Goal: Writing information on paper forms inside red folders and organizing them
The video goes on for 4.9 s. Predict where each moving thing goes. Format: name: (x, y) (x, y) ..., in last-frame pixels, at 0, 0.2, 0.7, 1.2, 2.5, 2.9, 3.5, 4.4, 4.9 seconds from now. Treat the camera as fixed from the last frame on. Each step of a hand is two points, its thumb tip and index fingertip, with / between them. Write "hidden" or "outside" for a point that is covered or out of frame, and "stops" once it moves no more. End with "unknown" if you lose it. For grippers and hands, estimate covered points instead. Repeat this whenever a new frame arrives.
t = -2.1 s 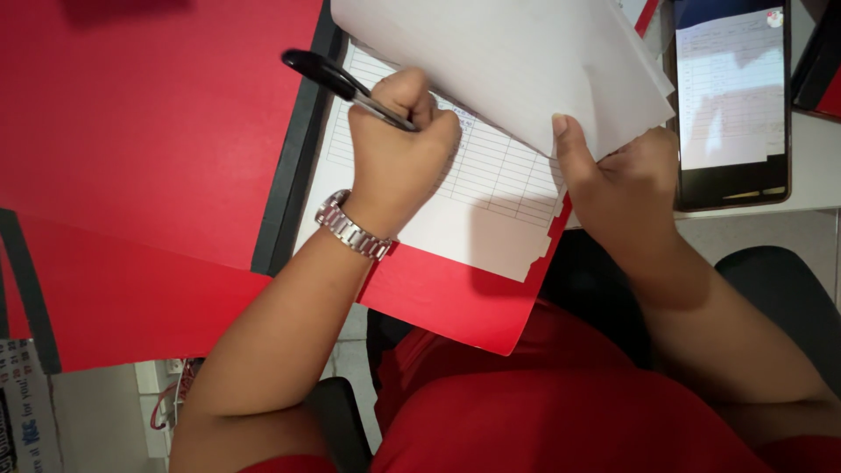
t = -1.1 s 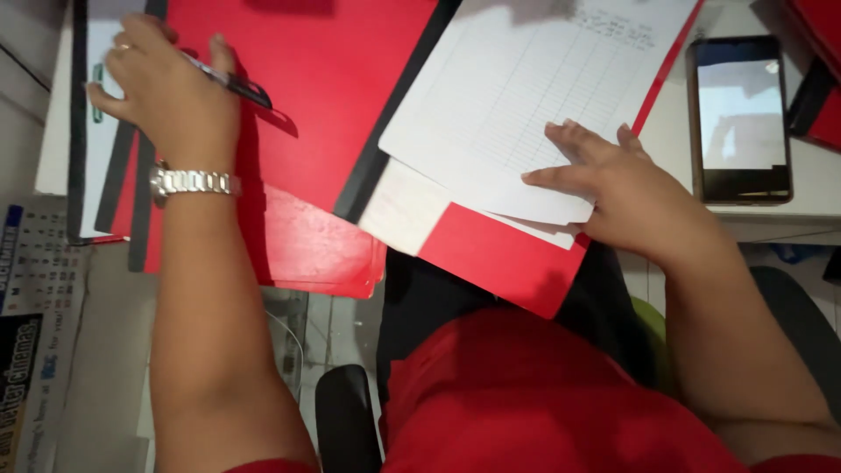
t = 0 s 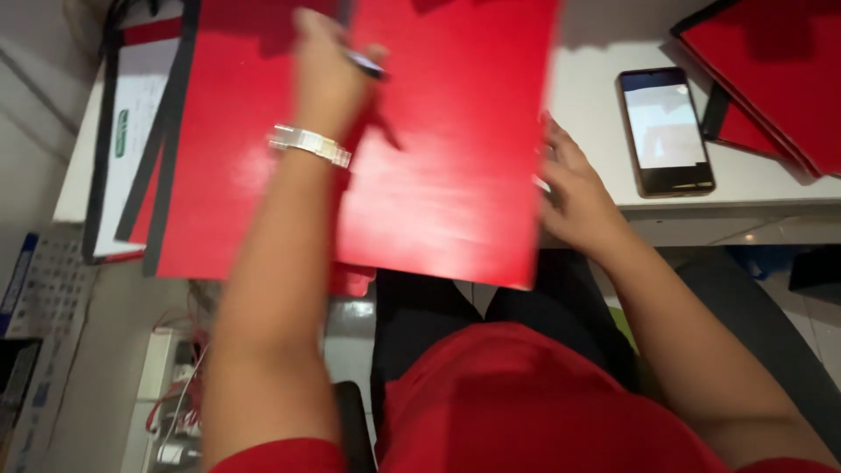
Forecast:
black ballpoint pen: (357, 62) (254, 52) (630, 169) (710, 163) hidden (417, 51) (459, 276) (384, 197) (413, 204)
red folder with black spine: (447, 138) (290, 114) (212, 223) stops
red folder with black spine: hidden hidden hidden outside hidden (466, 129) (474, 170) (380, 132) (391, 117)
red folders with black spines: (775, 72) (775, 72) (775, 72) outside outside (725, 115) stops
left hand: (370, 51)/(342, 36) (245, 13)/(206, 6) (643, 110)/(684, 101) (747, 127)/(781, 120) unknown
right hand: (527, 191)/(512, 155) (525, 178)/(507, 158) (785, 157)/(772, 135) outside (697, 40)/outside (561, 147)/(564, 139) (568, 171)/(563, 169) (521, 209)/(546, 200) (516, 230)/(531, 202)

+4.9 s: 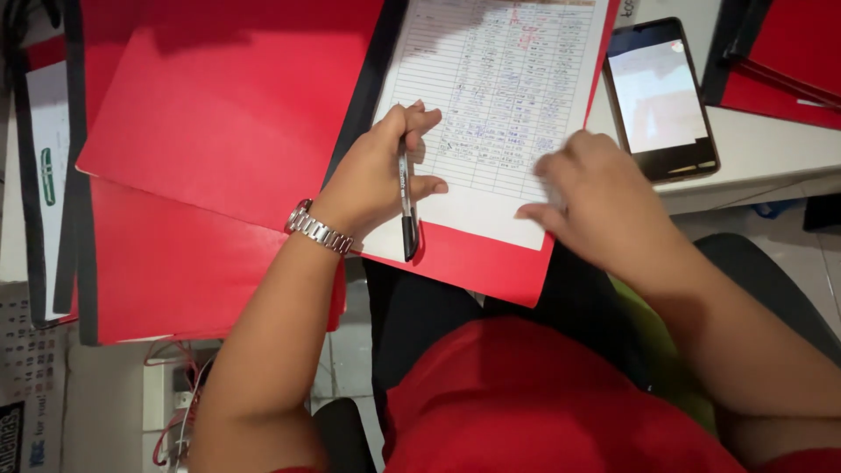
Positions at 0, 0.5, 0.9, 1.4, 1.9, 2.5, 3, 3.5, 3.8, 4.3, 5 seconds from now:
black ballpoint pen: (406, 194) (406, 198) (394, 180) (403, 227) (406, 202) (286, 156) (332, 115) (346, 111) (340, 111) (340, 105) (344, 113)
red folder with black spine: (361, 118) (360, 116) (333, 147) stops
white paper forms: (493, 105) (495, 98) (490, 87) (594, 66) (519, 77) (501, 64) (481, 90) stops
left hand: (447, 195)/(416, 155) (436, 185)/(435, 134) (431, 142)/(401, 107) (418, 215)/(424, 181) (407, 145)/(415, 150) (366, 87)/(342, 87) (407, 124)/(384, 126) (401, 120)/(379, 132) (403, 121)/(380, 132) (404, 122)/(380, 131) (411, 124)/(386, 132)
right hand: (526, 209)/(541, 174) (524, 227)/(515, 177) (532, 196)/(531, 164) (658, 77)/(684, 49) (578, 157)/(561, 116) (567, 98)/(686, 26) (513, 155)/(530, 155) (537, 137)/(560, 137) stops

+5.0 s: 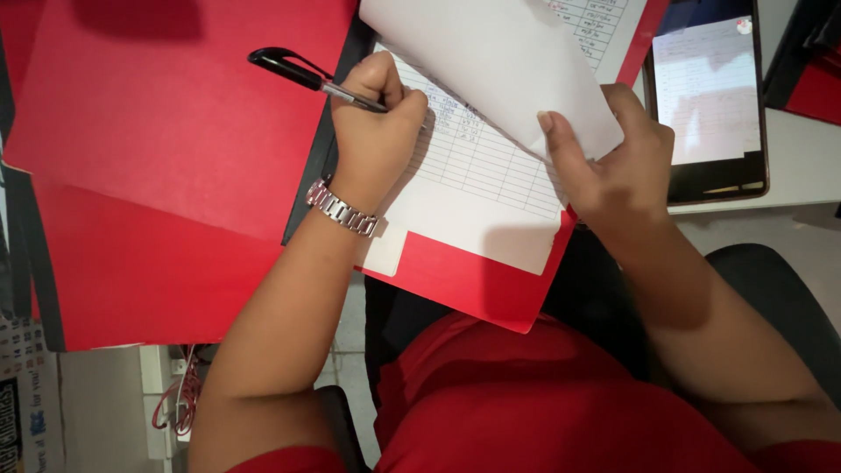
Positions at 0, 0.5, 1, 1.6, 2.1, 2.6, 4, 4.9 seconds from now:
black ballpoint pen: (334, 89) (338, 81) (340, 81) (342, 74) (349, 72) (328, 82) (350, 101) (356, 94)
left hand: (410, 101)/(382, 113) (412, 99)/(385, 110) (416, 101)/(387, 111) (419, 104)/(390, 113) (424, 104)/(394, 112) (423, 82)/(392, 95) (465, 102)/(415, 116) (432, 109)/(402, 118)
right hand: (548, 120)/(576, 122) (549, 121)/(579, 120) (548, 122)/(576, 123) (546, 123)/(575, 122) (546, 122)/(574, 118) (541, 118)/(564, 108) (538, 116)/(557, 120) (544, 115)/(573, 115)

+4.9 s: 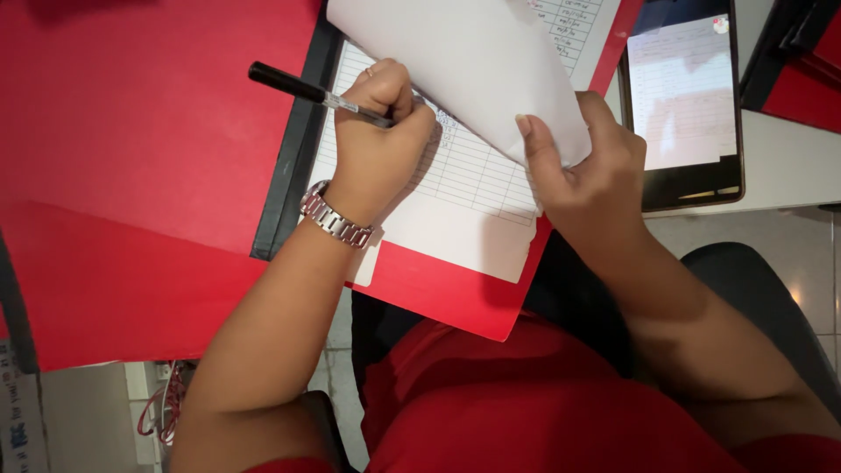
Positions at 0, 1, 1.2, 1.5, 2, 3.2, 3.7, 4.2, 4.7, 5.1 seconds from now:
black ballpoint pen: (334, 101) (350, 93) (347, 94) (339, 94) (348, 95) (347, 93) (298, 98) (130, 129) outside (407, 83)
red folder with black spine: (300, 138) (300, 138) (300, 138) (300, 138) (300, 138) (300, 138) (300, 138) (321, 116) (377, 174) (509, 110)
white paper forms: (473, 66) (469, 71) (471, 67) (471, 67) (472, 70) (474, 70) (476, 67) (475, 79) (496, 53) hidden
left hand: (414, 115)/(383, 126) (418, 123)/(387, 129) (419, 120)/(386, 127) (421, 120)/(386, 127) (424, 121)/(389, 129) (424, 124)/(390, 128) (415, 88)/(380, 102) (99, 78)/(60, 63) (31, 54)/outside (428, 65)/(374, 41)
right hand: (528, 122)/(557, 121) (525, 123)/(558, 115) (527, 123)/(555, 125) (526, 122)/(555, 125) (527, 122)/(558, 124) (527, 120)/(563, 118) (529, 118)/(556, 127) (546, 182)/(496, 161) (571, 151)/(542, 138) (644, 152)/(627, 127)

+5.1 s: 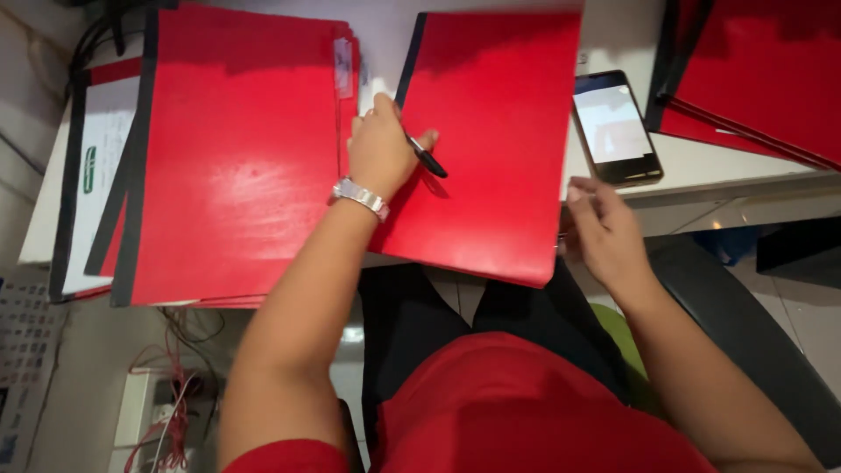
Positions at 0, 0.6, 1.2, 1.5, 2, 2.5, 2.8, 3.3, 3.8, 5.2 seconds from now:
black ballpoint pen: (415, 147) (224, 116) (573, 167) (751, 192) (837, 127) (803, 5) (760, 24) outside (309, 30) (246, 123)
red folder with black spine: (480, 147) (308, 145) (388, 122) stops
red folder with black spine: hidden hidden hidden hidden outside outside outside outside (477, 63) (471, 161)
red folders with black spines: (765, 68) (765, 68) (765, 68) outside outside outside outside outside (755, 161) (755, 161)
left hand: (430, 136)/(395, 119) (231, 97)/(179, 86) (590, 115)/(586, 93) (782, 151)/(816, 129) outside outside (763, 41)/outside outside (371, 26)/outside (319, 79)/(280, 75)
right hand: (581, 193)/(571, 182) (448, 218)/(439, 169) (638, 178)/(634, 161) (825, 221)/(825, 208) outside outside outside outside (670, 105)/(638, 88) (571, 197)/(546, 150)

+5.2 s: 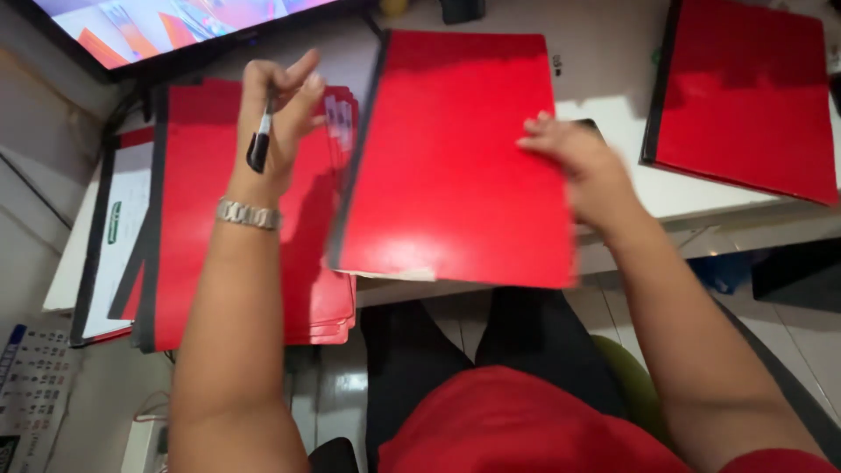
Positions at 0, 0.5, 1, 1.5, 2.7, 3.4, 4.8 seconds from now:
black ballpoint pen: (264, 129) (431, 280) (345, 246) (375, 205) (448, 248) (428, 260) (415, 255)
red folder with black spine: (457, 160) (457, 161) (382, 163) (368, 160) (365, 163) (356, 179) (384, 187)
black smartphone: (587, 129) (587, 129) (587, 129) (587, 129) (571, 185) (561, 184) (585, 174)
left hand: (323, 91)/(291, 90) (462, 282)/(447, 241) (314, 201)/(307, 206) (395, 170)/(382, 163) (455, 233)/(457, 215) (426, 245)/(434, 223) (413, 231)/(418, 221)
right hand: (545, 185)/(520, 144) (560, 202)/(517, 176) (498, 220)/(497, 209) (481, 245)/(476, 225) (545, 221)/(597, 165) (526, 242)/(600, 165) (469, 268)/(455, 247)

